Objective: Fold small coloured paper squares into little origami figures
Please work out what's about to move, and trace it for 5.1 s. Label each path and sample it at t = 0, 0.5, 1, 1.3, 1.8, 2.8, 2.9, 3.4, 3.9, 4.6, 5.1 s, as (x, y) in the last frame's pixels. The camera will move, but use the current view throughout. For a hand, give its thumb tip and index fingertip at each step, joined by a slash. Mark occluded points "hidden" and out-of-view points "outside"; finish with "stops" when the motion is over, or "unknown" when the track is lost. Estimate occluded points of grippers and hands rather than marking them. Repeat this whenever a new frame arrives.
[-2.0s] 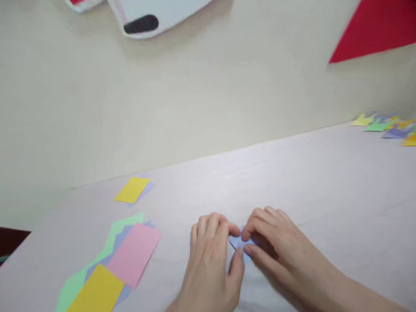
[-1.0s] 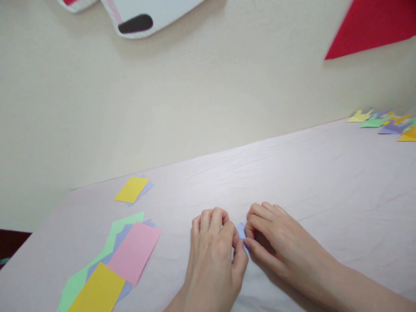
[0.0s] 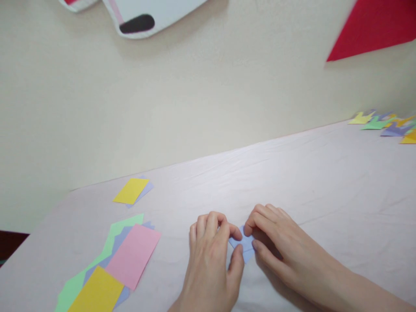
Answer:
small purple origami paper: (244, 244) (243, 243) (244, 244) (242, 244) (242, 244) (238, 245) (237, 242) stops
left hand: (229, 247)/(240, 243) (228, 249)/(241, 241) (228, 250)/(241, 241) (235, 246)/(239, 243) (220, 257)/(235, 235) (224, 246)/(241, 257) (226, 261)/(242, 262) (229, 268)/(237, 265) (230, 273)/(240, 258) stops
right hand: (264, 238)/(251, 242) (251, 244)/(247, 244) (272, 244)/(247, 241) (257, 242)/(246, 241) (266, 241)/(247, 240) (251, 245)/(248, 259) (249, 245)/(249, 258) (243, 241)/(249, 250) (247, 237)/(247, 247) (249, 235)/(248, 244) (250, 234)/(245, 240)

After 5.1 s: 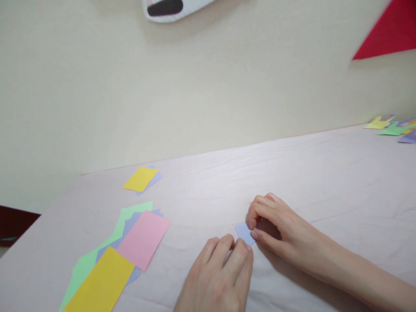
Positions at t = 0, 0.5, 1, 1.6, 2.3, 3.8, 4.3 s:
small purple origami paper: (244, 234) (245, 234) (247, 234) (249, 243) (243, 246) (234, 253) (234, 253)
left hand: (244, 265)/(253, 252) (245, 263)/(252, 251) (240, 260)/(250, 252) (240, 276)/(255, 243) (243, 271)/(258, 245) (222, 259)/(230, 271) (221, 256)/(228, 262)
right hand: (259, 228)/(255, 233) (260, 237)/(251, 235) (278, 234)/(252, 229) (264, 236)/(257, 226) (270, 256)/(251, 227) (244, 251)/(244, 263) (242, 245)/(245, 257)

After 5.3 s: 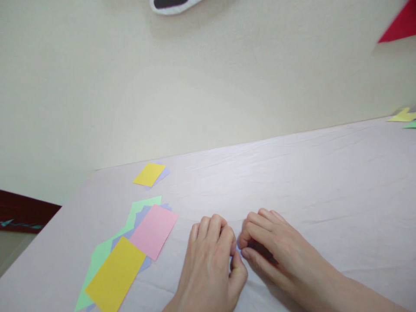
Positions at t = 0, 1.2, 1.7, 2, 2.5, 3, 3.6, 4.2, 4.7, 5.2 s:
small purple origami paper: (238, 249) (239, 249) (238, 249) (239, 248) (238, 250) (236, 249) (252, 222) (250, 221) (251, 225) (256, 222)
left hand: (227, 253)/(235, 255) (227, 259)/(235, 252) (227, 256)/(235, 250) (226, 259)/(234, 251) (230, 255)/(236, 250) (225, 257)/(239, 243) (252, 213)/(248, 221) (248, 221)/(249, 220) (249, 227)/(247, 214) (259, 222)/(256, 227)
right hand: (247, 246)/(245, 255) (250, 251)/(242, 251) (260, 249)/(242, 248) (269, 247)/(245, 242) (256, 247)/(242, 247) (258, 253)/(240, 249) (259, 220)/(259, 234) (257, 223)/(256, 228) (259, 224)/(259, 230) (258, 221)/(262, 226)

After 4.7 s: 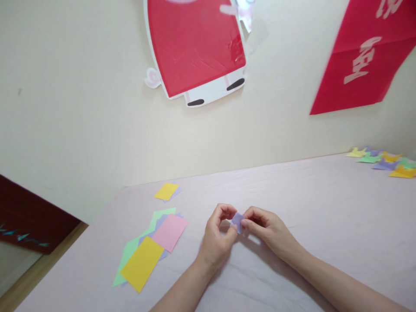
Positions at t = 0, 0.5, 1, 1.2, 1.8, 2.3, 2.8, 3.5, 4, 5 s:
left hand: (236, 225)/(235, 215) (243, 222)/(241, 226) (238, 220)/(237, 222) (236, 224)/(236, 222) (233, 232)/(246, 229) (237, 226)/(242, 229) (242, 222)/(240, 227) (238, 223)/(240, 225) (238, 218)/(240, 222) (239, 213)/(241, 221)
right hand: (241, 221)/(243, 228) (241, 220)/(245, 224) (248, 219)/(249, 223) (248, 222)/(243, 217) (247, 224)/(247, 232) (249, 221)/(247, 227) (247, 218)/(247, 224) (245, 221)/(246, 223) stops

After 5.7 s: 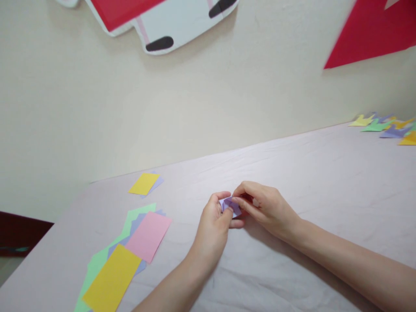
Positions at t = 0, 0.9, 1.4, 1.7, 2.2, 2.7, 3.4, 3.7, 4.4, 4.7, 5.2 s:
small purple origami paper: (230, 207) (236, 207) (236, 207) (232, 205) (230, 205) (229, 204) (230, 200) (223, 208) (230, 218) stops
left hand: (240, 203)/(233, 195) (247, 207)/(247, 205) (244, 201)/(245, 203) (238, 198)/(238, 205) (235, 195)/(237, 204) (243, 199)/(238, 207) (231, 197)/(235, 203) (217, 207)/(223, 212) (226, 223)/(233, 222) (226, 229)/(229, 230) (225, 220)/(231, 222)
right hand: (237, 197)/(237, 204) (241, 203)/(237, 207) (237, 202)/(230, 202) (237, 196)/(244, 202) (236, 191)/(248, 205) (237, 197)/(245, 208) (242, 180)/(249, 199) (242, 191)/(239, 192) (241, 216)/(234, 221) (238, 214)/(236, 221) (237, 209)/(236, 215)

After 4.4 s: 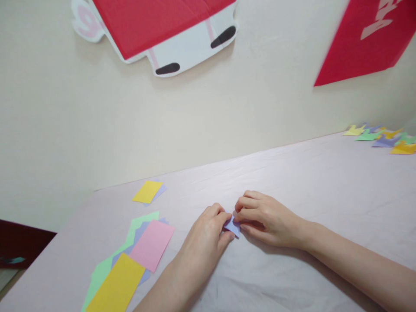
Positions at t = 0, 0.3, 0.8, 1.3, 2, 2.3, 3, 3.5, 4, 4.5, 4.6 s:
small purple origami paper: (232, 225) (233, 225) (235, 226) (236, 224) (230, 222) (229, 222) (232, 222) (232, 222) (230, 203) (231, 208) (232, 210)
left hand: (229, 231)/(235, 230) (228, 237)/(231, 238) (227, 227)/(233, 230) (229, 219)/(233, 224) (224, 215)/(230, 214) (224, 213)/(232, 216) (228, 211)/(229, 218) (228, 208)/(231, 217) (232, 207)/(227, 197) (242, 213)/(245, 209) (243, 217)/(248, 213)
right hand: (242, 223)/(236, 228) (239, 222)/(238, 229) (239, 217)/(238, 223) (239, 214)/(237, 219) (231, 216)/(234, 217) (232, 216)/(233, 217) (229, 212)/(232, 216) (231, 216)/(234, 218) (236, 199)/(240, 204) (238, 208)/(231, 207) (235, 208)/(229, 210)

